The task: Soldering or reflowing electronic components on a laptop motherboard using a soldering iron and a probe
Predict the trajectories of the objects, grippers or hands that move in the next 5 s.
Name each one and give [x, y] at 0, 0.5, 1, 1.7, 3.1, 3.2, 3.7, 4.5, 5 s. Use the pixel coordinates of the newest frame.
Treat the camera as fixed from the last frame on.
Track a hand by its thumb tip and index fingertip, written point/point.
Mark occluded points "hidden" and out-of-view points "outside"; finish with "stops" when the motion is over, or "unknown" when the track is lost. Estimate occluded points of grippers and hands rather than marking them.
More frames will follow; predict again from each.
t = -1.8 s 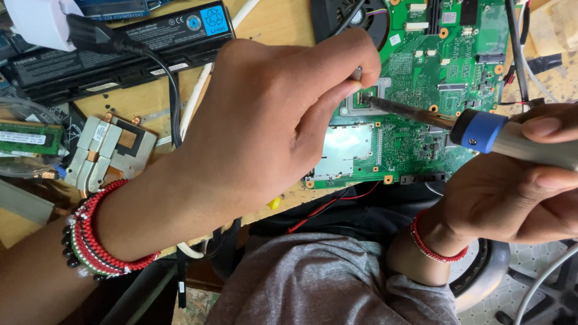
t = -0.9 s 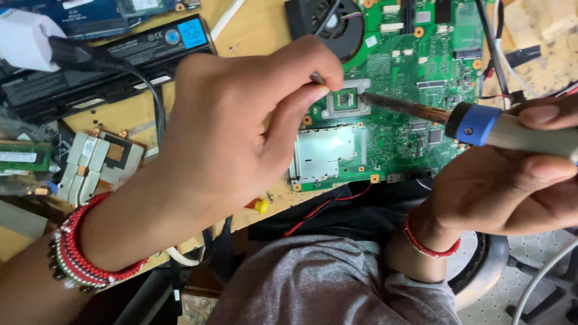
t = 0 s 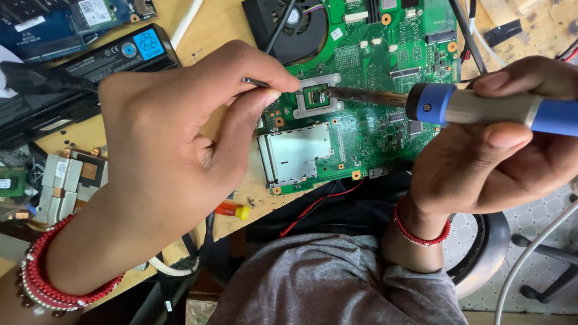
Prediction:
blue and grey soldering iron: [434, 103] [431, 104] [432, 105] [436, 105] [429, 109] [429, 110] [427, 112] [435, 116] [431, 115]
right hand: [521, 131]/[523, 103] [520, 134]/[510, 107] [521, 135]/[513, 108] [521, 134]/[535, 111] [505, 142]/[540, 123] [503, 145]/[541, 125] [501, 145]/[540, 126] [520, 147]/[541, 128] [512, 147]/[540, 130]

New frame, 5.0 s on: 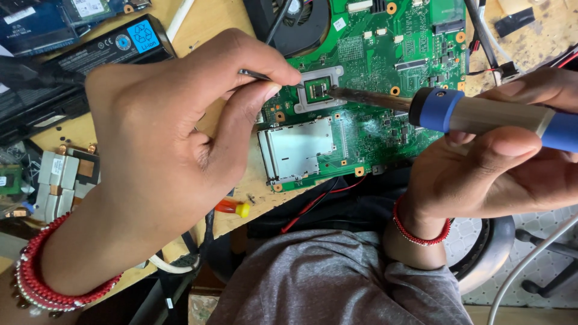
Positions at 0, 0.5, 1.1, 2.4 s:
right hand: [526, 144]/[556, 126] [528, 148]/[553, 128] [530, 147]/[546, 124] [535, 139]/[543, 123]

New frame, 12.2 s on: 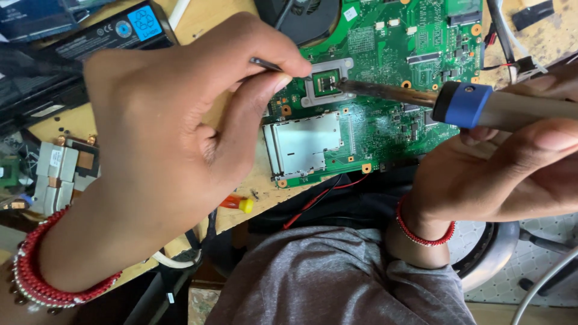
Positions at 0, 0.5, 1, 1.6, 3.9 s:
blue and grey soldering iron: [466, 105] [462, 140] [411, 209] [517, 168] outside
thin dark metal probe (tweezers): [266, 64] [270, 77] [248, 71] [200, 53] hidden
left hand: [273, 69]/[284, 102] [274, 71]/[282, 103] [254, 74]/[264, 102] [230, 60]/[269, 49] unknown
right hand: [566, 136]/[544, 125] [576, 161]/outside [492, 254]/[529, 229] outside outside

